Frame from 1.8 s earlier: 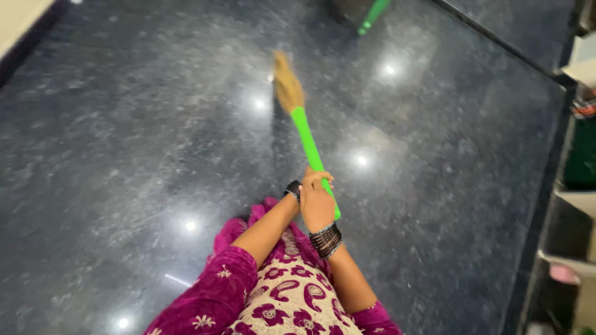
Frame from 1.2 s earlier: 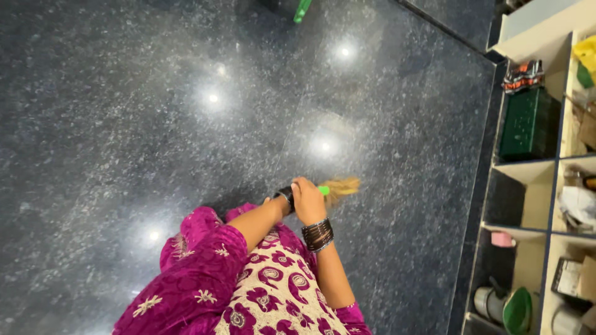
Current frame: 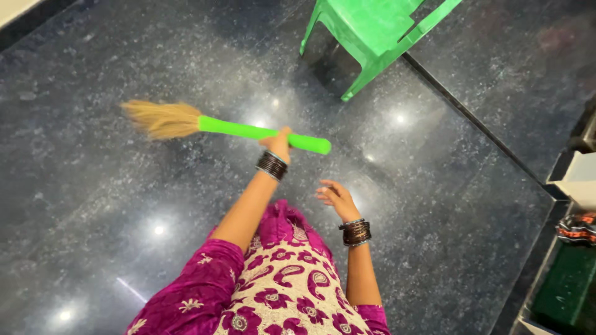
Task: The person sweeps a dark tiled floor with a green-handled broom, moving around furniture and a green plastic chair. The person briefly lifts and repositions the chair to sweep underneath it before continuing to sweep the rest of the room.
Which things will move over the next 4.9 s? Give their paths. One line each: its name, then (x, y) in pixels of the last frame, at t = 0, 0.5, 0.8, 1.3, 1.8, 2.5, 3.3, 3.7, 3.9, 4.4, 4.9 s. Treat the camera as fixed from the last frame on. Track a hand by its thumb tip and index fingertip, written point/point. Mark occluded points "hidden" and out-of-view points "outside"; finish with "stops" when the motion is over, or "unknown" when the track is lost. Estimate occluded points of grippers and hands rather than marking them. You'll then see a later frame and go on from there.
green-handled grass broom: (223, 127) (389, 97) (470, 80) (517, 16) outside outside outside outside outside outside outside
green plastic armchair: (372, 26) (372, 26) (372, 26) (372, 26) outside outside outside outside outside outside outside
left hand: (287, 128)/(281, 130) (402, 102)/(400, 109) (467, 67)/(462, 88) (465, 19)/(456, 18) (465, 6)/outside (452, 4)/outside outside outside outside outside outside
right hand: (325, 189)/(322, 181) (393, 124)/(410, 97) (459, 80)/(472, 62) outside outside outside outside outside outside outside outside

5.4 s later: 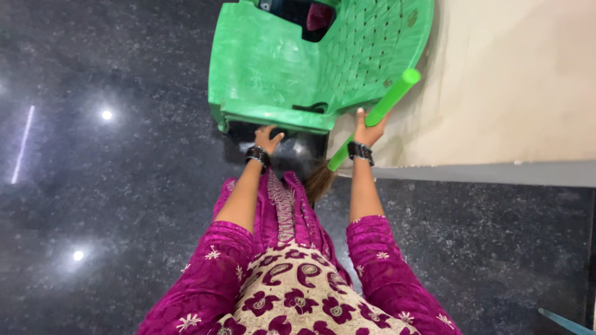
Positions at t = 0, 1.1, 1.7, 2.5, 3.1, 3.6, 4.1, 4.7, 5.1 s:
green-handled grass broom: (345, 152) (265, 270) (119, 271) (87, 260) outside outside outside outside outside
left hand: (288, 137)/(276, 124) (258, 299)/(256, 299) (145, 321)/(135, 302) outside outside outside outside outside outside
right hand: (358, 110)/(384, 104) (254, 262)/(247, 267) (127, 292)/(135, 279) (55, 249)/(57, 250) outside outside outside outside outside

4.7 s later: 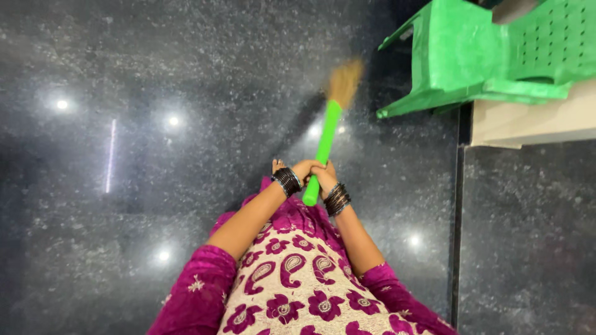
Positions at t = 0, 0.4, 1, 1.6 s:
green-handled grass broom: (332, 119) (315, 99) (237, 22) outside
left hand: (324, 161)/(320, 169) (310, 116)/(315, 120) (303, 65)/(296, 67) (344, 8)/(346, 10)
right hand: (311, 169)/(314, 159) (296, 121)/(292, 122) (302, 75)/(302, 53) (353, 0)/(351, 4)

